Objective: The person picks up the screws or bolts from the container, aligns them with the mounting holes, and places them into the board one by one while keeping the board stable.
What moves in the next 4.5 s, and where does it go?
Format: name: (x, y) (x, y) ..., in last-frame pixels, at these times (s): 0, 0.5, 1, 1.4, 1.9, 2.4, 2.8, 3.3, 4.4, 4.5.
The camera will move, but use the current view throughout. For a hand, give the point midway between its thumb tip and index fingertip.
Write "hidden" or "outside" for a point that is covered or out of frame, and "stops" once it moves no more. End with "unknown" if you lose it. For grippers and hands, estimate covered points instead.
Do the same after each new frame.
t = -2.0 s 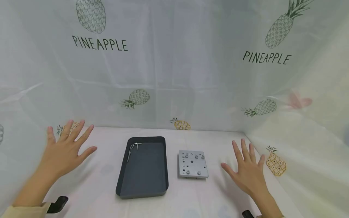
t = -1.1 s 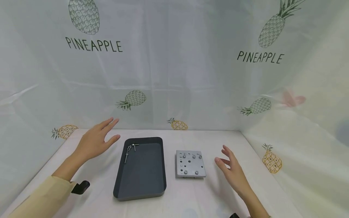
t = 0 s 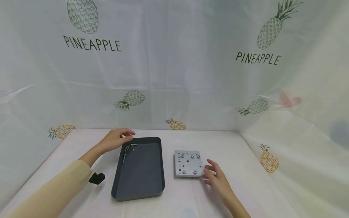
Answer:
small silver screw: (133, 148) (133, 148) (133, 148) (133, 148) (134, 148) (135, 148) (135, 148) (138, 147) (172, 141) (176, 142)
left hand: (132, 137) (132, 141) (132, 145) (132, 147) (133, 150) (134, 151) (137, 147) (137, 145) (173, 141) (177, 141)
right hand: (208, 166) (204, 168) (202, 170) stops

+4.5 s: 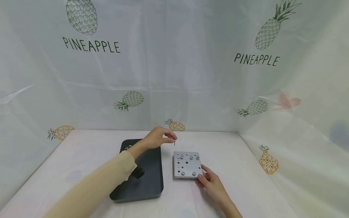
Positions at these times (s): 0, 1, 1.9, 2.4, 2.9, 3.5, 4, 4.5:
small silver screw: (174, 143) (193, 151) (196, 154) stops
left hand: (176, 142) (195, 151) (197, 155) (192, 152) (165, 138) (134, 141) (130, 145) (130, 148)

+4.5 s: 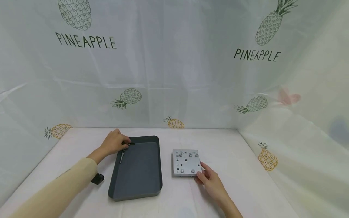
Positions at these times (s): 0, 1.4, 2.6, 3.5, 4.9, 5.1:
thick silver bolt: (132, 144) (137, 141) (162, 135) (181, 143) (186, 152) (186, 152)
left hand: (128, 147) (133, 141) (161, 133) (183, 142) (188, 152) (188, 152)

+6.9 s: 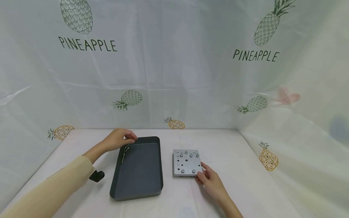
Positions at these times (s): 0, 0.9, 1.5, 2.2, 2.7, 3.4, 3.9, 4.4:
long silver bolt: (123, 159) (123, 159) (123, 159) (124, 161) (125, 161) (133, 153) (138, 152) (150, 147)
left hand: (134, 142) (125, 153) (124, 156) (126, 159) (127, 158) (135, 149) (138, 148) (151, 145)

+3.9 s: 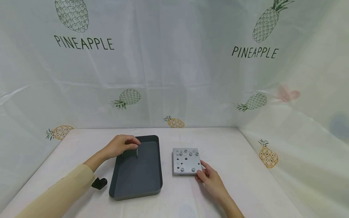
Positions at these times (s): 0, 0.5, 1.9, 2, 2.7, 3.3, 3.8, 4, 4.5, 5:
long silver bolt: (137, 151) (149, 146) (177, 149) stops
left hand: (137, 147) (150, 144) (180, 148) (180, 148) (175, 147) (145, 141) (128, 145) (126, 147) (124, 147) (125, 150)

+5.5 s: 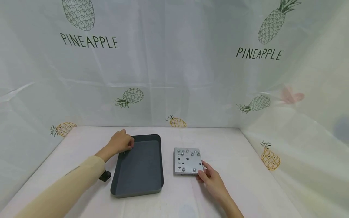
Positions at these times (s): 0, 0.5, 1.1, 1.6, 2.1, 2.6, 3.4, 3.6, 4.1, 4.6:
short silver screw: hidden hidden (149, 143) (164, 144) (173, 150) (179, 155) (180, 158) stops
left hand: (130, 150) (134, 148) (149, 141) (165, 143) (175, 149) (181, 155) (181, 160) (181, 160) (164, 145) (136, 141)

